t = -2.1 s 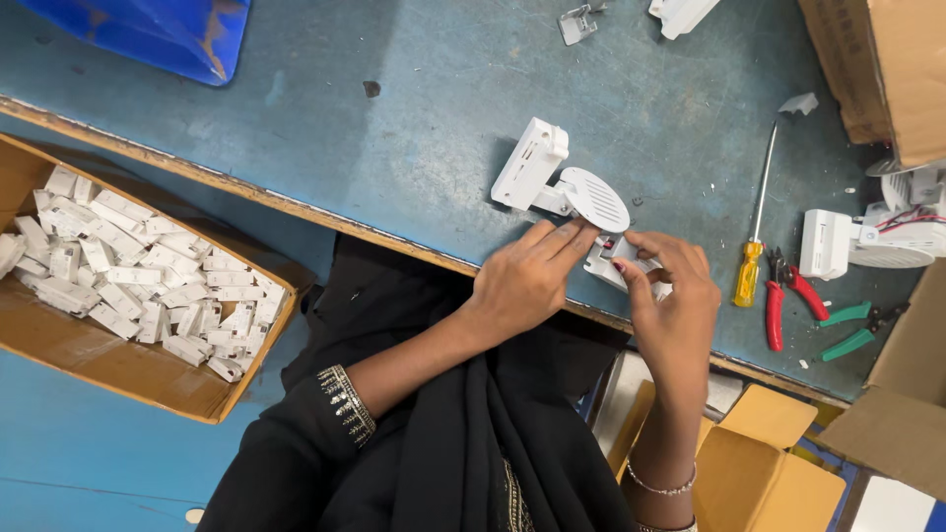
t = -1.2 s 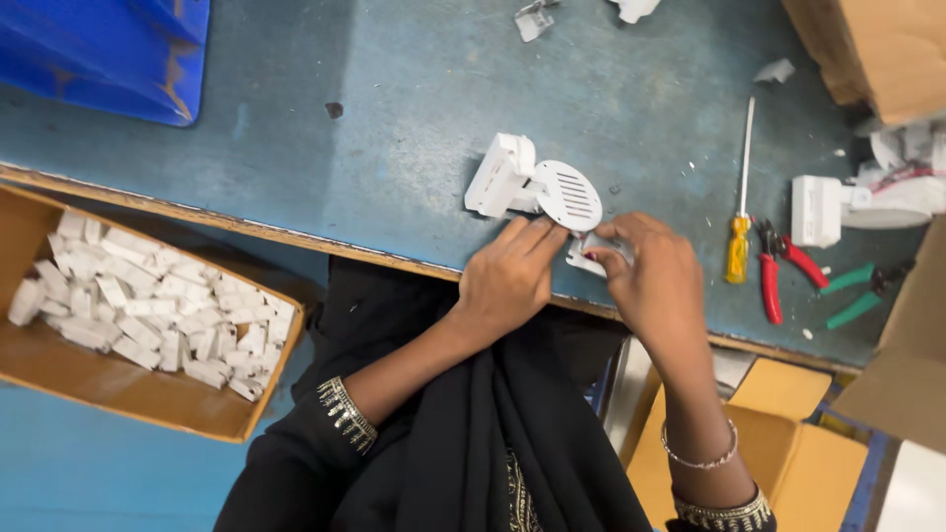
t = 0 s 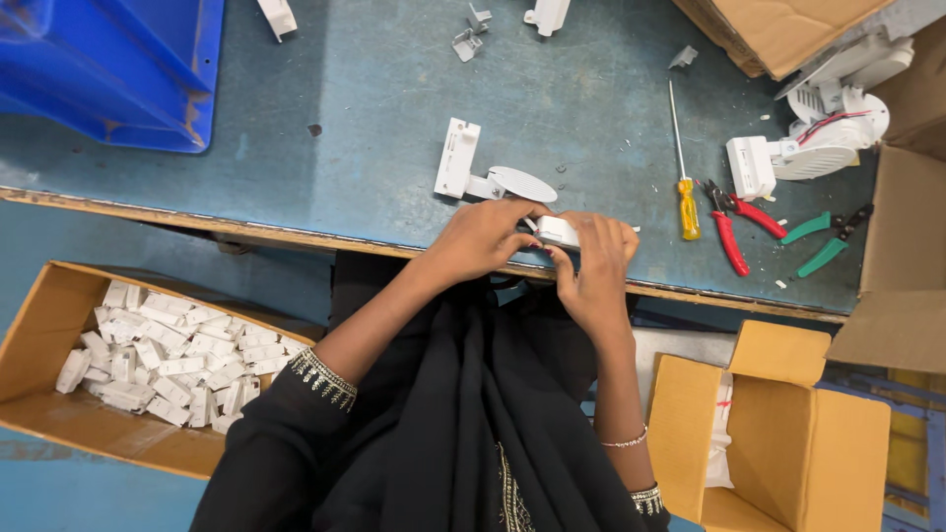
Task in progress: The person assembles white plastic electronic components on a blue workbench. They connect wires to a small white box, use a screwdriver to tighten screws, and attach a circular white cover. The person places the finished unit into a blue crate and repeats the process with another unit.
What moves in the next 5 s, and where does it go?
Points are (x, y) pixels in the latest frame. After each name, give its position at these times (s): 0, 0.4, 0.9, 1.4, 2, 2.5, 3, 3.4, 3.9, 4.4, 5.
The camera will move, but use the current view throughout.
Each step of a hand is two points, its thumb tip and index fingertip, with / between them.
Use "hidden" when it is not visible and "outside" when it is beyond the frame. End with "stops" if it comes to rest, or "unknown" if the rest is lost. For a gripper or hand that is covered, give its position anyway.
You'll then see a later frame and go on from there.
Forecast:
white track adapter with round vented cover: (482, 174) (482, 174) (485, 175) (472, 154) hidden hidden hidden hidden hidden hidden hidden
small white driver box: hidden hidden hidden hidden hidden hidden hidden hidden hidden outside (616, 183)
left hand: (537, 242)/(547, 213) (534, 234)/(543, 210) (545, 235)/(549, 212) (540, 209)/(548, 197) outside unknown
right hand: (550, 251)/(562, 221) (552, 248)/(566, 218) (554, 241)/(563, 216) (669, 195)/(656, 188) (650, 186)/(620, 195) (639, 187)/(616, 195) (638, 183)/(620, 195) (610, 115)/(613, 106) outside (442, 20)/outside (608, 206)/(645, 191)

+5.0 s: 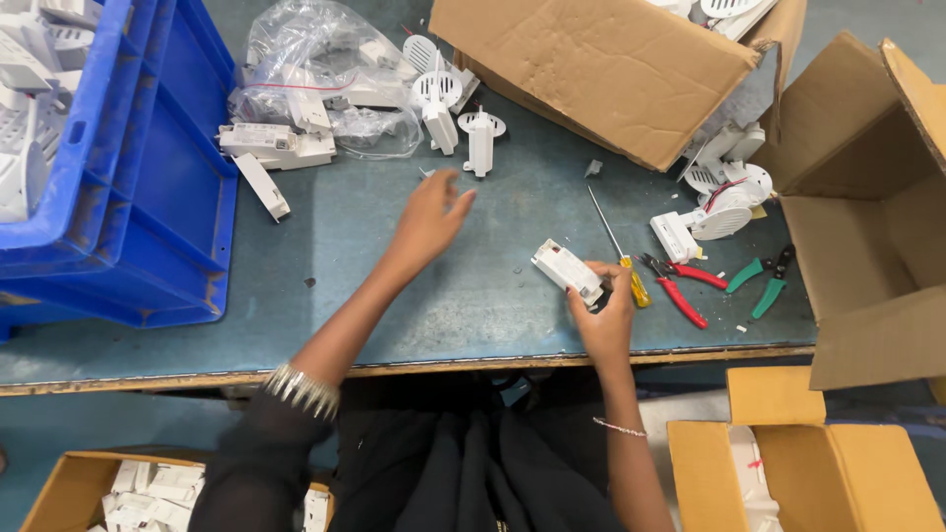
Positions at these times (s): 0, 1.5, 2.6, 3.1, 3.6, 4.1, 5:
white track adapter with round vented cover: (480, 140) (454, 290) (443, 255) (485, 253) (530, 256) (529, 255) (531, 263)
small white driver box: (569, 272) (566, 299) stops
left hand: (472, 195)/(451, 168) (448, 294)/(415, 256) (452, 275)/(437, 233) (453, 294)/(482, 253) (452, 263)/(445, 279) (498, 303)/(508, 290) (500, 308)/(503, 299)
right hand: (570, 291)/(595, 273) (584, 313)/(564, 279) (490, 330)/(488, 327) (507, 320)/(504, 314) (507, 314)/(508, 309) (515, 309)/(513, 307) (523, 310)/(522, 305)

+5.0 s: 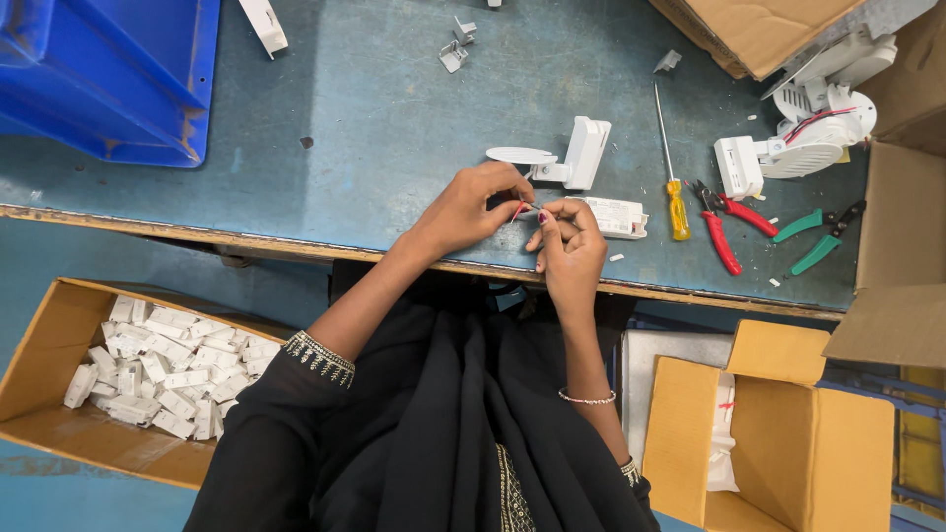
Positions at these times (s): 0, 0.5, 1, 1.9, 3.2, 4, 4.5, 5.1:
white track adapter with round vented cover: (565, 160) (558, 158) (553, 164) (546, 165) (546, 165) (543, 154) (540, 162) (541, 162)
small white driver box: (609, 217) (592, 213) (565, 233) stops
yellow-handled screwdriver: (671, 174) (671, 174) (671, 174) (774, 236) (623, 209) (629, 205) (635, 218) (631, 222)
left hand: (519, 208)/(525, 197) (522, 207)/(521, 200) (517, 218)/(518, 211) (520, 220)/(520, 210) (519, 224)/(520, 215) (526, 220)/(526, 216) (518, 229)/(516, 220) (511, 222)/(516, 212)
right hand: (544, 215)/(545, 209) (597, 211)/(607, 197) (637, 219)/(665, 203) outside/(874, 287) (719, 173)/(711, 224) (719, 167)/(711, 217) (729, 193)/(712, 238) (723, 193)/(711, 237)

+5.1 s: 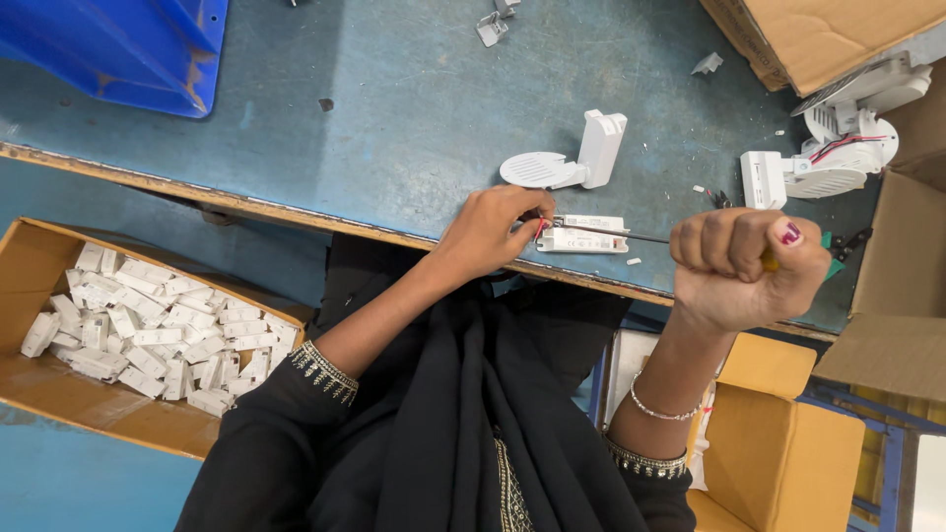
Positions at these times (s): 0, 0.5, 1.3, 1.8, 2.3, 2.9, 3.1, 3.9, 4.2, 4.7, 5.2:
yellow-handled screwdriver: (680, 244) (659, 255) (667, 240) (667, 241) (665, 241) (661, 236) (661, 241) (631, 217) stops
right hand: (791, 230)/(761, 271) (769, 255)/(732, 298) (788, 227)/(748, 274) (787, 232)/(756, 273) (778, 235)/(757, 276) (768, 227)/(756, 269) (764, 230)/(754, 273) (712, 183)/(721, 239) (715, 187)/(727, 241) stops

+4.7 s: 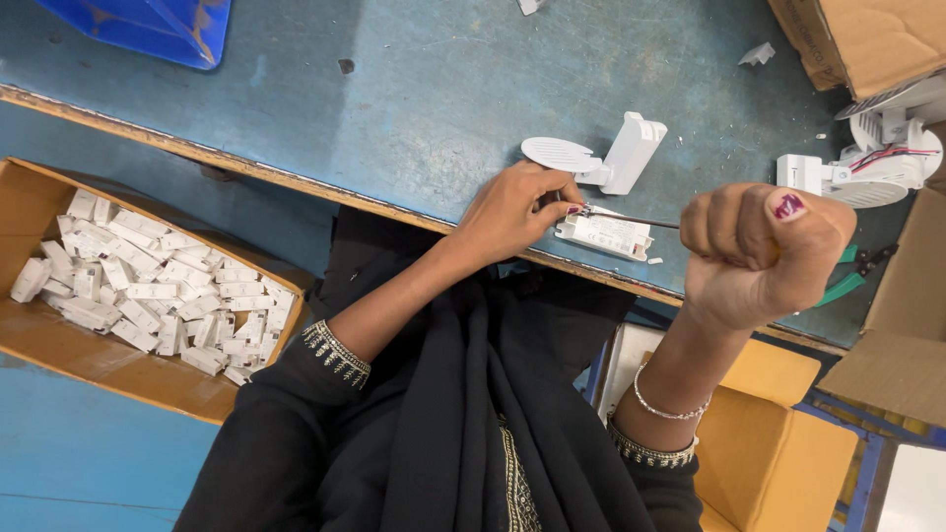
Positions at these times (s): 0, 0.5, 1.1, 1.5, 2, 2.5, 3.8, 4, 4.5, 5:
yellow-handled screwdriver: (687, 228) (685, 228) (682, 229) (681, 231) (689, 238) (692, 239) (697, 247) (717, 242) (729, 223) (712, 219)
right hand: (791, 206)/(782, 264) (785, 207)/(775, 266) (781, 208)/(766, 268) (773, 215)/(763, 269) (785, 223)/(773, 275) (793, 222)/(776, 274) (815, 233)/(781, 283) (859, 249)/(802, 292) (795, 271)/(768, 263) (590, 241)/(620, 206)

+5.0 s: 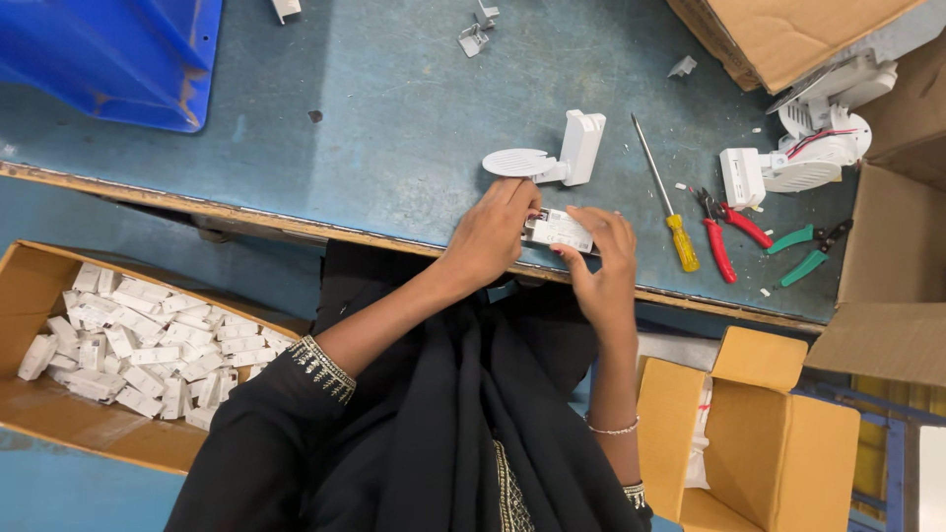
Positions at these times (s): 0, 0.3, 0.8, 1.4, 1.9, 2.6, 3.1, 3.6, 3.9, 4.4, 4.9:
small grey plastic terminal cap: (473, 40) (473, 40) (473, 40) (472, 45) (541, 268) (539, 229) (556, 218) (539, 216) (540, 217) (560, 227) (563, 229)
left hand: (525, 212)/(531, 206) (531, 211)/(532, 204) (527, 215)/(533, 205) (470, 33)/(468, 22) (531, 262)/(537, 252) (530, 228)/(535, 221) (517, 224)/(531, 198) (517, 218)/(530, 193) (520, 219)/(534, 194) (545, 232)/(553, 200) (552, 242)/(564, 219)
right hand: (554, 244)/(574, 208) (559, 246)/(578, 213) (564, 248)/(585, 215) (564, 249)/(583, 217) (553, 272)/(556, 241) (553, 240)/(553, 217) (556, 231)/(565, 203) (546, 225)/(548, 201) (552, 224)/(552, 207) (561, 253)/(574, 214) (567, 251)/(582, 221)

